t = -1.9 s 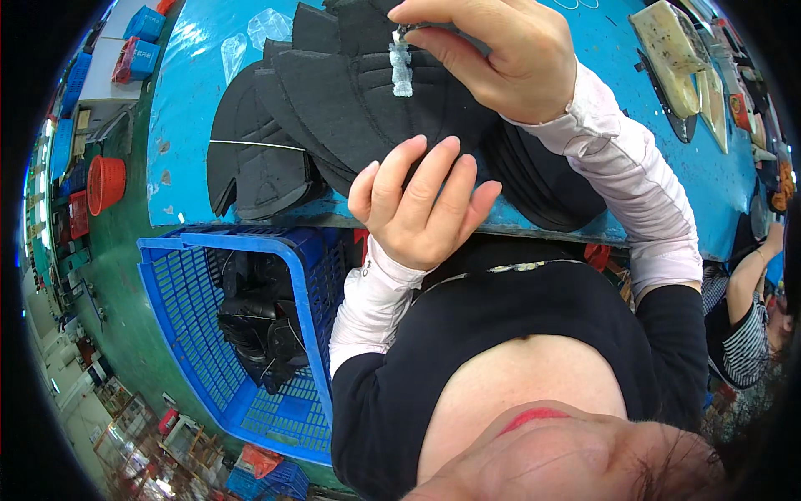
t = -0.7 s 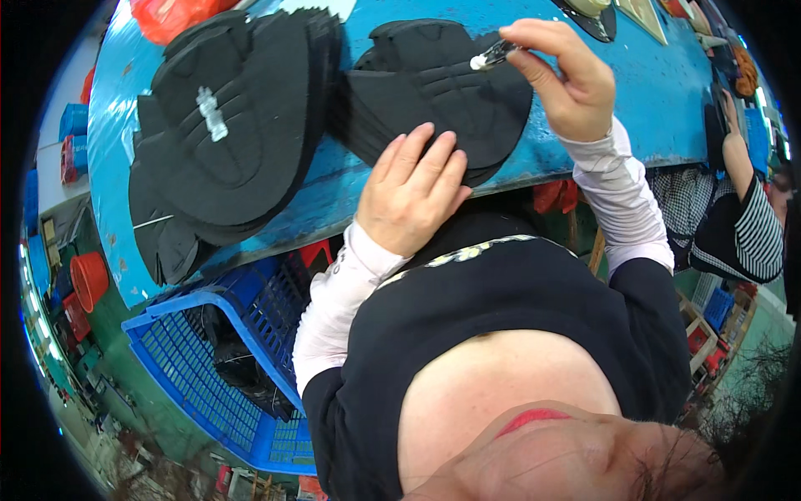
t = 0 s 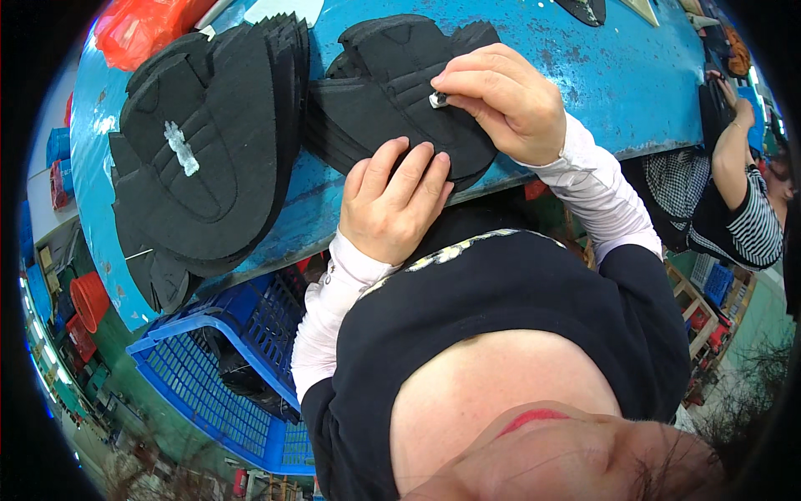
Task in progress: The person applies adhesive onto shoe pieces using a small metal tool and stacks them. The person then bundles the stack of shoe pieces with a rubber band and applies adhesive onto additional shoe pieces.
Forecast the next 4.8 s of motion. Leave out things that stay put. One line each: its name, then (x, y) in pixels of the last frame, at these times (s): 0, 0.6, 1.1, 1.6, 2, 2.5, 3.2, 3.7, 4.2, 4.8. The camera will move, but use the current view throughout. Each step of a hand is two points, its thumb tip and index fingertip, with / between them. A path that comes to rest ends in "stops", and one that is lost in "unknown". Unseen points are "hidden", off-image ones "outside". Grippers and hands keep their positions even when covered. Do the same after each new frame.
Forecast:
small metal glue tool: (441, 99) (422, 55) (430, 84) (450, 91) (467, 65) hidden hidden hidden (448, 79) (423, 70)
black shoe piece: (419, 91) (419, 91) (419, 91) (419, 91) (422, 88) (450, 60) (156, 141) stops
left hand: (434, 184)/(443, 159) (434, 187)/(445, 162) (432, 183)/(444, 159) (437, 181)/(442, 158) (446, 178)/(445, 151) (364, 94)/(387, 72) (174, 239)/(170, 198) (433, 180)/(431, 140) (434, 178)/(432, 152) (438, 183)/(431, 154)
right hand: (453, 98)/(441, 84) (439, 55)/(429, 41) (444, 87)/(434, 76) (466, 90)/(459, 75) (489, 70)/(488, 50) outside outside outside (464, 75)/(459, 55) (435, 67)/(423, 52)

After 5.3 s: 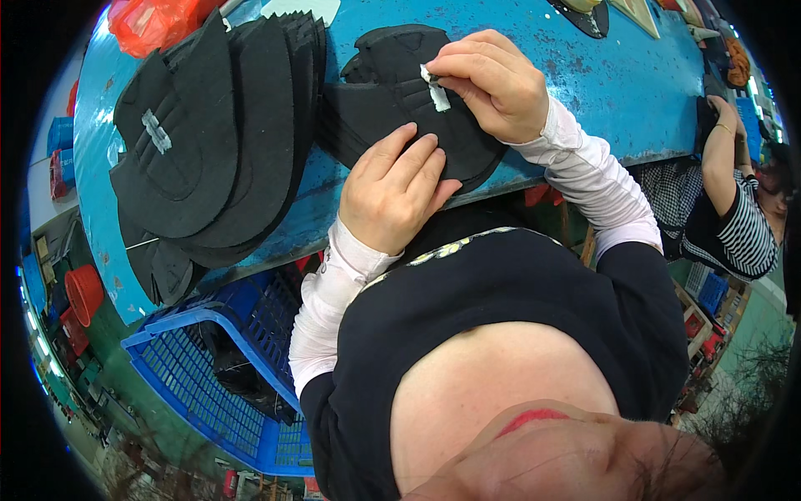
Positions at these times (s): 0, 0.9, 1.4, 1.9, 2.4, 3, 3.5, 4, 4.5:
small metal glue tool: (433, 79) (548, 64) (437, 101) (419, 74) (415, 74) (554, 77) (531, 94) (441, 105) (418, 80)
black shoe piece: (422, 96) (173, 40) (191, 117) (191, 117) (191, 117) (191, 117) (191, 117) hidden hidden
black shoe piece: hidden (413, 95) (413, 95) (413, 95) (413, 95) (422, 90) (157, 39) (179, 127) (179, 127)
left hand: (445, 182)/(440, 154) (134, 223)/(121, 169) (429, 186)/(434, 155) (429, 181)/(429, 158) (433, 183)/(428, 156) (422, 175)/(434, 156) (87, 200)/(53, 197) (414, 181)/(424, 159) (430, 188)/(423, 159)
right hand: (443, 78)/(435, 69) (591, 63)/(582, 37) (449, 98)/(436, 84) (428, 69)/(416, 57) (430, 73)/(419, 61) (585, 85)/(588, 58) (566, 89)/(558, 64) (450, 105)/(437, 93) (428, 74)/(416, 63)

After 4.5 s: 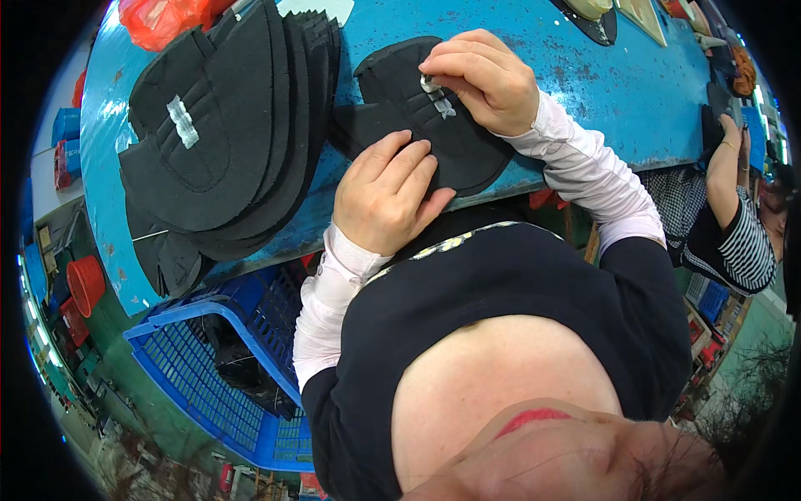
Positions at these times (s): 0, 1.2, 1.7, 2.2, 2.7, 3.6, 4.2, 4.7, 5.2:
small metal glue tool: (429, 83) (463, 84) (442, 102) (458, 68) (508, 55) hidden hidden (454, 120) (436, 102)
left hand: (438, 189)/(432, 161) (430, 186)/(438, 162) (433, 180)/(443, 165) (437, 178)/(443, 169) (433, 170)/(446, 164) (272, 227)/(287, 197) (429, 196)/(430, 165) (435, 193)/(438, 164) unknown
right hand: (439, 77)/(428, 66) (483, 78)/(475, 61) (458, 99)/(450, 92) (475, 64)/(469, 53) (538, 61)/(541, 37) outside outside (472, 117)/(466, 102) (447, 98)/(439, 87)

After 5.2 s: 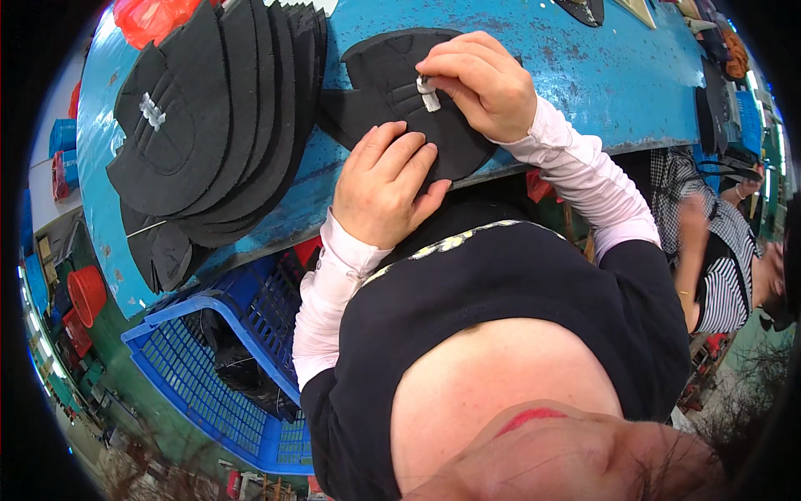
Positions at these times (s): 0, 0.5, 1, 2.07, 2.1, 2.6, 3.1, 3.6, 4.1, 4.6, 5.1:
small metal glue tool: (424, 84) (426, 95) (622, 24) (414, 96) (412, 92) (402, 80) (422, 113) (620, 32) (460, 80) (450, 103) (442, 77)
black shoe piece: (411, 98) (411, 98) (462, 78) (164, 115) (164, 115) (164, 115) (164, 115) (164, 115) hidden hidden hidden
black shoe piece: hidden hidden hidden (404, 102) (404, 102) (404, 102) (404, 102) (427, 75) (157, 114) (157, 123) (157, 123)
right hand: (435, 80)/(426, 68) (437, 91)/(425, 79) (673, 58)/(676, 36) (421, 92)/(410, 82) (419, 88)/(408, 78) (420, 75)/(409, 67) (435, 114)/(422, 105) (653, 46)/(661, 26) (473, 72)/(467, 56) (459, 100)/(452, 88) (452, 68)/(445, 56)

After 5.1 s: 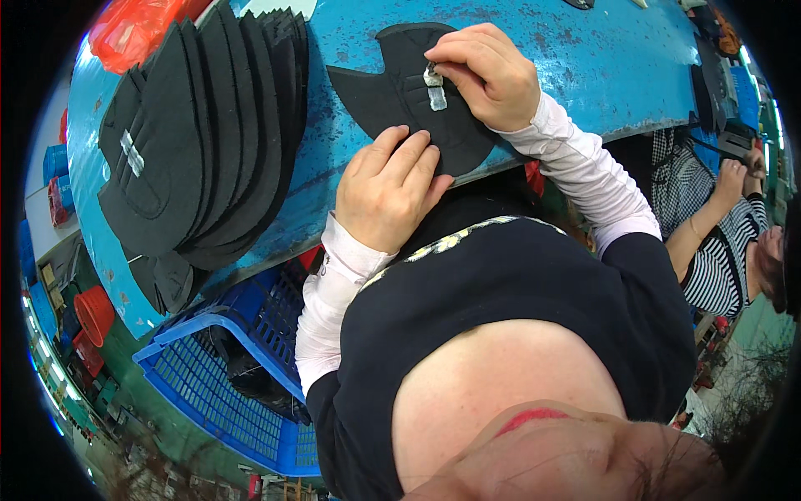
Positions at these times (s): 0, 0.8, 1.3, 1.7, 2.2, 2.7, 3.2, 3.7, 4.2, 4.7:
small metal glue tool: (432, 73) (433, 87) (431, 59) (429, 66) outside outside hidden hidden hidden hidden
stack of black shoe pieces: (204, 138) (204, 138) (204, 138) (204, 138) (204, 138) (204, 138) (204, 138) (201, 137) (200, 116) (184, 136)
black shoe piece: (144, 153) (144, 153) (144, 153) (144, 153) (144, 153) (144, 153) (144, 153) (155, 136) (160, 125) (138, 137)
left hand: (436, 179)/(435, 151) (437, 176)/(434, 149) (439, 174)/(435, 147) (436, 174)/(431, 148) (426, 176)/(427, 153) (409, 174)/(415, 154) (150, 249)/(126, 250) (162, 170)/(122, 198) (157, 173)/(122, 191) (137, 168)/(119, 175)
right hand: (441, 62)/(433, 51) (445, 88)/(437, 79) (441, 58)/(436, 47) (443, 62)/(436, 53) outside outside (340, 13)/(339, 8) (233, 66)/(286, 53) (246, 58)/(263, 12) (194, 44)/(215, 69)

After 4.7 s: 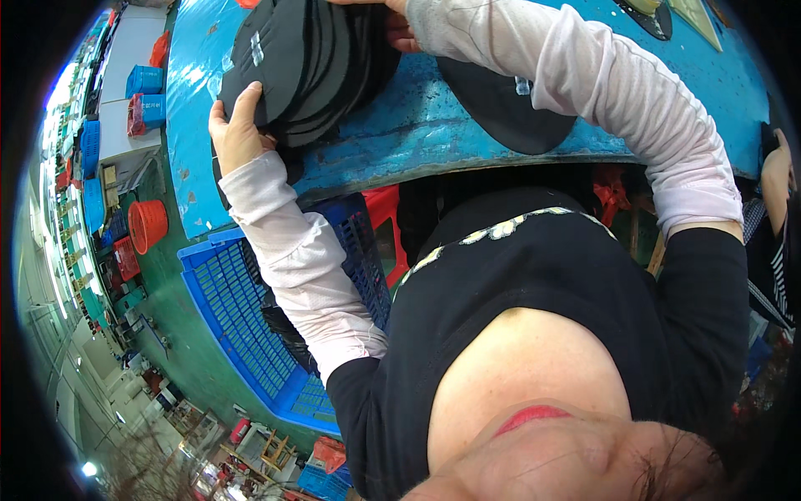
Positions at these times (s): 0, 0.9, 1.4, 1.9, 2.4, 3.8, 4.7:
stack of black shoe pieces: (304, 65) (318, 60) (332, 33) (348, 33) (362, 34) (350, 6) (343, 7)
black shoe piece: (264, 53) (287, 39) (322, 15) (348, 11) hidden hidden hidden
black shoe piece: (513, 94) (513, 94) (513, 94) (513, 94) (513, 94) outside outside
left hand: (253, 79)/(230, 85) (282, 67)/(230, 79) (326, 40)/(244, 62) (317, 51)/(289, 63) (480, 112)/(420, 76) (309, 9)/(229, 51) (282, 10)/(301, 4)
right hand: outside/(342, 21) (320, 4)/(321, 9) outside outside outside outside outside

